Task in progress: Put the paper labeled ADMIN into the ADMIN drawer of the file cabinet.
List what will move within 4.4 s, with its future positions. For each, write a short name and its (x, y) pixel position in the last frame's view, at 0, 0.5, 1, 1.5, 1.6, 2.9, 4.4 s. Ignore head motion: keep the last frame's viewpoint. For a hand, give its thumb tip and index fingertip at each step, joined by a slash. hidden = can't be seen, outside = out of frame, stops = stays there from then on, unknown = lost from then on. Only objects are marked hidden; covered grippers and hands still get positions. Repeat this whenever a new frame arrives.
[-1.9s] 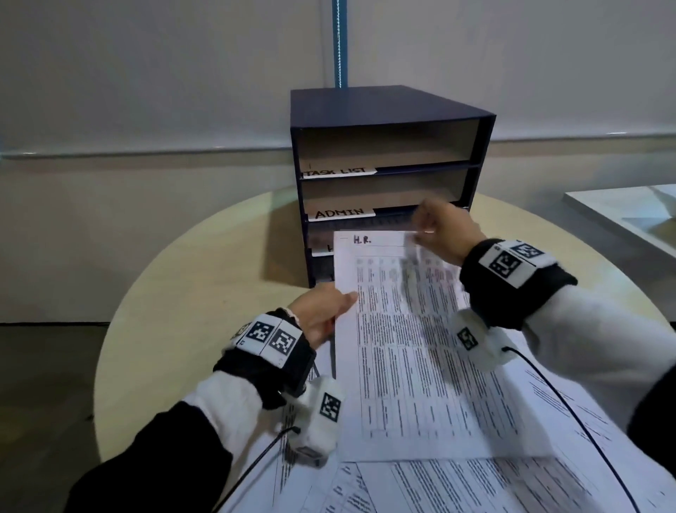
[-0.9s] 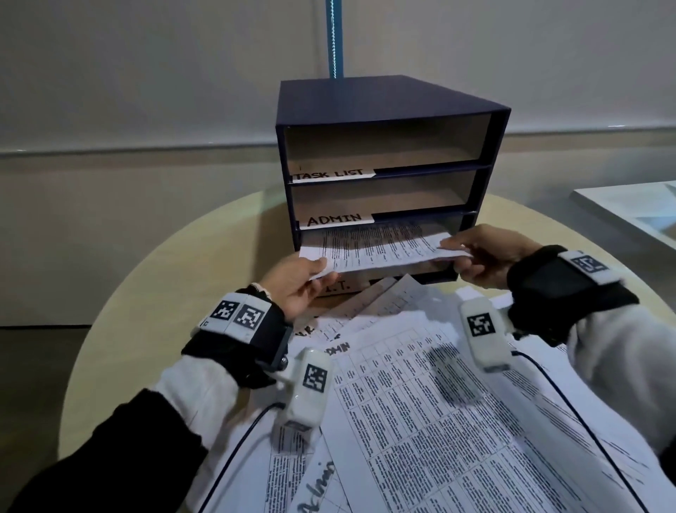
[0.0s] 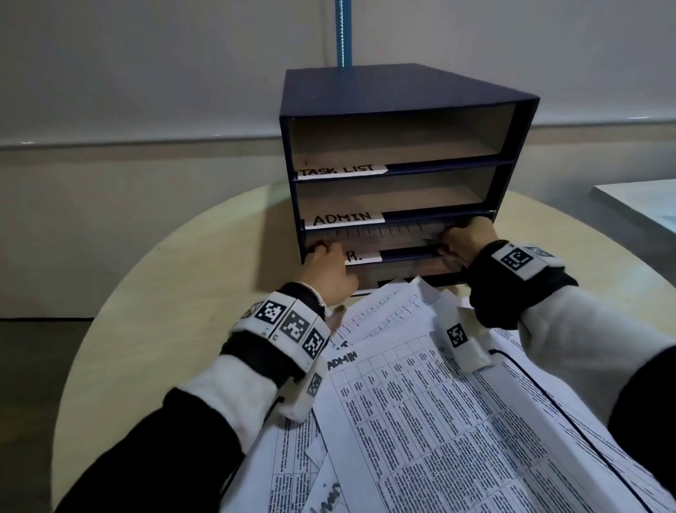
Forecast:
bunch of papers labeled ADMIN: (444, 439) (444, 439) (444, 439) (466, 491) (504, 503) outside (530, 508)
left hand: (353, 274)/(340, 251) (354, 269)/(338, 249) (368, 310)/(357, 316) (354, 370)/(355, 344) (380, 382)/(385, 367) (400, 406)/(407, 418) (403, 348)/(407, 351)
right hand: (443, 236)/(441, 240) (404, 249)/(409, 245) (397, 285)/(399, 285) (428, 386)/(416, 341) (431, 401)/(411, 326) (467, 401)/(454, 384) (456, 356)/(440, 344)

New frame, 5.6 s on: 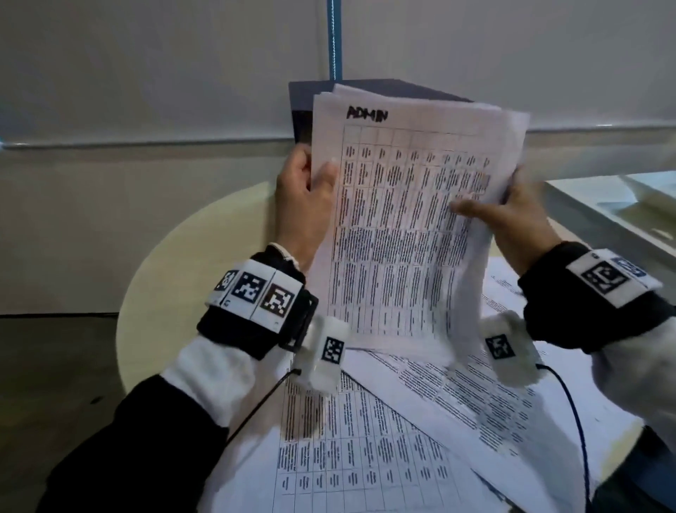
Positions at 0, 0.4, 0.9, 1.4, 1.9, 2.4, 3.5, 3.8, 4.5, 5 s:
bunch of papers labeled ADMIN: (407, 227) (416, 199) (407, 208) (395, 295) (400, 316) (385, 246) (358, 177) (364, 173) stops
left hand: (331, 160)/(332, 151) (338, 143)/(329, 137) (346, 178)/(336, 185) (330, 248)/(330, 238) (334, 272)/(336, 271) (320, 207)/(322, 203) (331, 203)/(335, 203) (345, 200)/(330, 203) (359, 215)/(335, 209) (358, 286)/(348, 302)
right hand: (441, 201)/(481, 166) (477, 145)/(518, 119) (474, 190)/(489, 176) (454, 246)/(447, 223) (451, 265)/(452, 261) (451, 274)/(438, 251) (411, 166)/(416, 171) (419, 174)/(424, 163) (400, 200)/(395, 190) (403, 287)/(393, 281)

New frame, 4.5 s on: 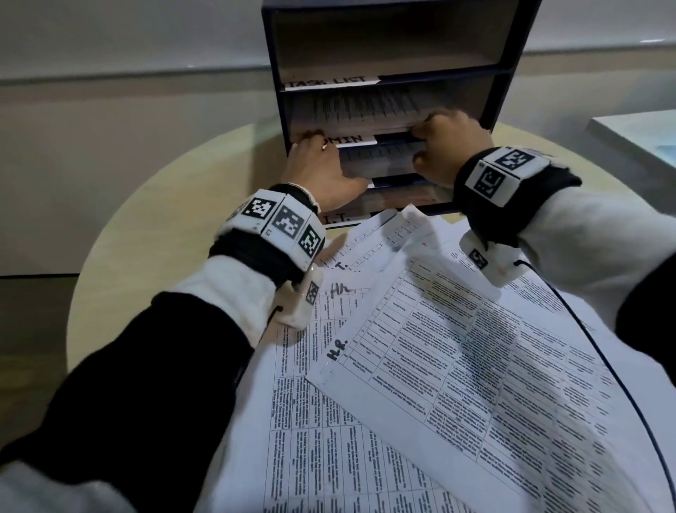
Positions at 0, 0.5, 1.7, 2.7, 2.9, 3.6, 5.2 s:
thin bunch of papers labeled H.R.: (481, 381) (481, 381) (505, 462) (506, 463) (507, 455) (428, 355) (414, 308)
left hand: (365, 176)/(334, 166) (365, 274)/(352, 293) (296, 301)/(309, 271) (288, 315)/(270, 292) (298, 296)/(286, 289) (335, 185)/(351, 219) unknown
right hand: (420, 153)/(413, 138) (424, 276)/(410, 265) (386, 337)/(386, 320) (395, 326)/(403, 328) (408, 319)/(420, 326) (417, 208)/(429, 220) (497, 254)/(485, 241)

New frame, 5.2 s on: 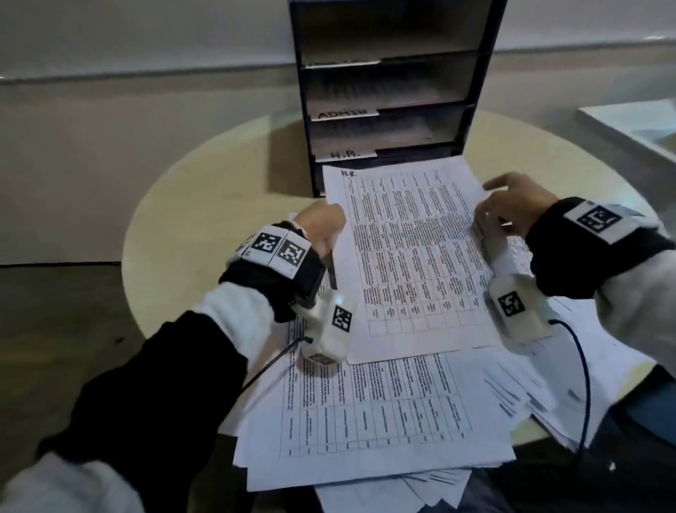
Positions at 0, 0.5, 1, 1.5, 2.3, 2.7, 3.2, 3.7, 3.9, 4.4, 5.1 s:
thin bunch of papers labeled H.R.: (412, 254) (404, 191) (396, 143) (379, 133) (380, 131) stops
thick bunch of papers labeled HR: (370, 407) (370, 407) (370, 407) (370, 407) (370, 407) (370, 407) (370, 407) (397, 345) (407, 362) (391, 348) (397, 354)
right hand: (483, 204)/(473, 193) (475, 198)/(469, 191) (468, 161)/(460, 151) (418, 133)/(419, 132) (421, 129)/(416, 125) (401, 139)/(407, 142) (378, 256)/(370, 237) (382, 252)/(369, 250) (382, 259)/(369, 269) (370, 264)/(358, 251) (383, 273)/(365, 269)

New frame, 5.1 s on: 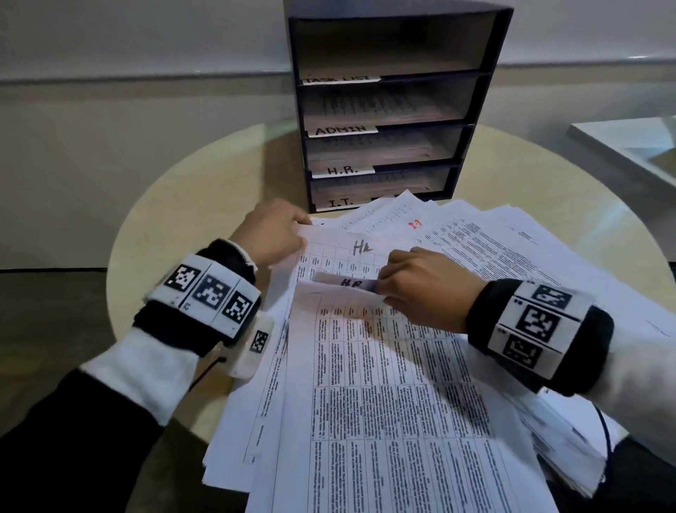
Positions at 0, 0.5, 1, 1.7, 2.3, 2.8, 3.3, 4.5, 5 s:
thick bunch of papers labeled HR: (401, 397) (399, 401) (407, 416) (406, 415) (408, 417) (425, 252) (426, 84) (426, 145) (477, 168)
left hand: (305, 237)/(310, 221) (293, 241)/(316, 223) (308, 221)/(312, 203) (307, 227)/(318, 211) (350, 262)/(363, 253) (380, 190)/(379, 167) (330, 34)/(324, 14) (320, 145)/(337, 151) (303, 257)/(303, 238)
right hand: (383, 299)/(364, 294) (378, 288)/(357, 280) (367, 343)/(384, 325) (368, 334)/(369, 316) (367, 320)/(356, 304) (415, 133)/(414, 128) (533, 23)/(544, 8) (500, 120)/(489, 123) (550, 140)/(534, 141)

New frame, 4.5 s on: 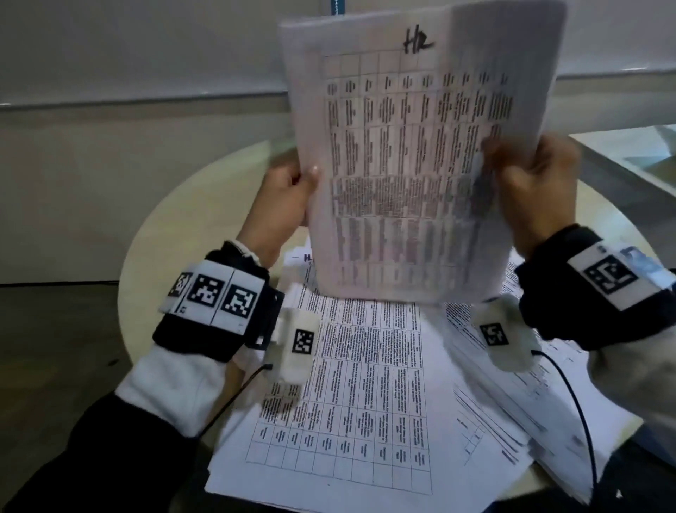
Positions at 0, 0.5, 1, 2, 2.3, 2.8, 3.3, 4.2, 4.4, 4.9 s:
thick bunch of papers labeled HR: (417, 164) (469, 183) (410, 295) (403, 157) (413, 175) (411, 272) (403, 236) (376, 167) (374, 165) (380, 164)
single printed sheet labeled H.R.: (354, 376) (347, 378) (311, 331) hidden hidden hidden hidden hidden hidden hidden
left hand: (319, 165)/(334, 170) (305, 269)/(305, 251) (285, 224)/(295, 223) (297, 79)/(309, 73) (321, 135)/(326, 141) (340, 233)/(334, 231) (330, 221)/(331, 221) (340, 169)/(344, 193) (354, 184)/(330, 202) (370, 179)/(341, 197)
right hand: (486, 140)/(476, 142) (536, 156)/(522, 157) (467, 260)/(455, 249) (500, 76)/(508, 45) (499, 112)/(525, 90) (477, 214)/(485, 189) (471, 245)/(463, 239) (429, 160)/(428, 157) (403, 140)/(409, 166) (410, 164)/(404, 165)

